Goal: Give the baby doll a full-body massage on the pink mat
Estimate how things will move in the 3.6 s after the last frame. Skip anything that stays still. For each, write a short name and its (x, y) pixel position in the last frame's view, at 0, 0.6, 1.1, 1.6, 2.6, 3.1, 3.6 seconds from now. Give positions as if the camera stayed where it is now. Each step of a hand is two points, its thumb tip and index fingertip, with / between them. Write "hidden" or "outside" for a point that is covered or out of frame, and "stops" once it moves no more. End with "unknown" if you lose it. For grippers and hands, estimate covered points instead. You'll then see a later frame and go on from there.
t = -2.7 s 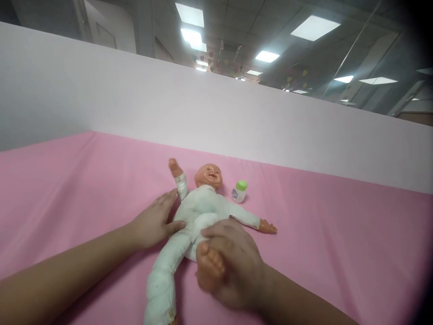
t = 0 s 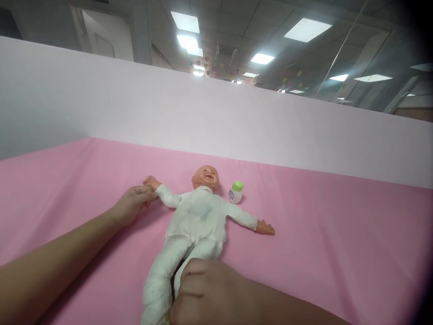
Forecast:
right hand: outside/(185, 323) outside (205, 241)/(201, 226) (198, 270)/(193, 256) (209, 230)/(203, 221) (187, 310)/(190, 300) (186, 306)/(200, 292)

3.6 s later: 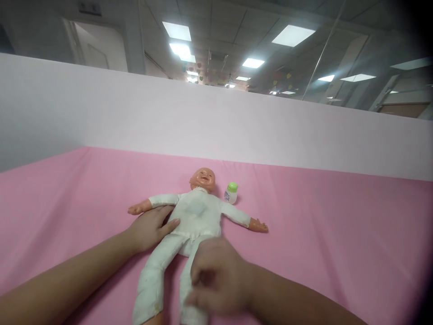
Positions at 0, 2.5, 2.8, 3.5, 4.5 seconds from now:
baby doll in white outfit: (196, 222) (182, 233) (197, 226) (194, 224) (198, 221)
right hand: (184, 304)/(197, 290) (215, 224)/(216, 216) (223, 216)/(223, 214) (223, 212)/(219, 201) (194, 248)/(206, 204)

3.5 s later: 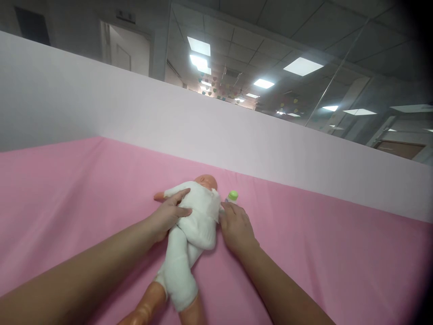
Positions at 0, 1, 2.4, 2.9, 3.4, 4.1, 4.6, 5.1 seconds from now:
left hand: (193, 208)/(190, 189) (205, 229)/(194, 199) (187, 240)/(196, 204) (188, 241)/(193, 201) (194, 235)/(194, 223) (192, 236)/(200, 230) (191, 234)/(197, 235) (194, 234)/(197, 237)
right hand: (224, 214)/(221, 205) (195, 242)/(209, 204) (211, 245)/(209, 209) (204, 242)/(210, 208) (207, 241)/(207, 233) (205, 237)/(200, 231) (205, 240)/(200, 232) (201, 244)/(195, 234)

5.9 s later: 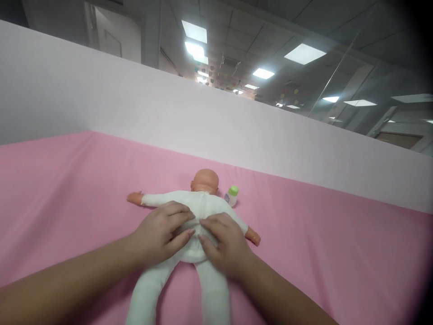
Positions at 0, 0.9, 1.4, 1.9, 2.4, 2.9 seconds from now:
baby doll in white outfit: (196, 227) (197, 228) (196, 228) (193, 235) stops
left hand: (191, 230)/(196, 221) (195, 236)/(203, 212) (191, 226)/(198, 203) (194, 216)/(196, 221) (196, 228)/(206, 210) (197, 229)/(204, 204)
right hand: (201, 238)/(197, 222) (201, 236)/(200, 211) (209, 230)/(210, 203) (205, 235)/(199, 216) (199, 234)/(199, 209) (199, 233)/(199, 209)

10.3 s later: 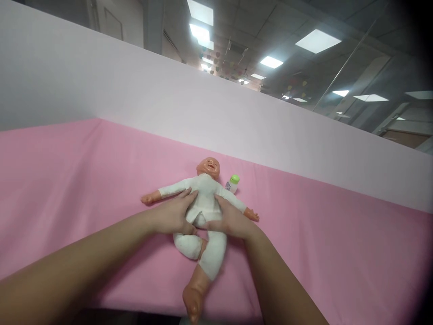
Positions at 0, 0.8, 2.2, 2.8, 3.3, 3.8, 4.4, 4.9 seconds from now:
baby doll in white outfit: (205, 206) (201, 203) (197, 210) stops
left hand: (197, 232)/(195, 190) (186, 214)/(194, 190) (210, 163)/(206, 157) (204, 166)/(201, 159) (201, 164)/(200, 159) (202, 164)/(199, 159) (201, 164)/(200, 160) (199, 162)/(198, 161)
right hand: (207, 226)/(209, 195) (219, 217)/(213, 196) (211, 163)/(213, 158) (206, 166)/(212, 163) (213, 169)/(214, 164) stops

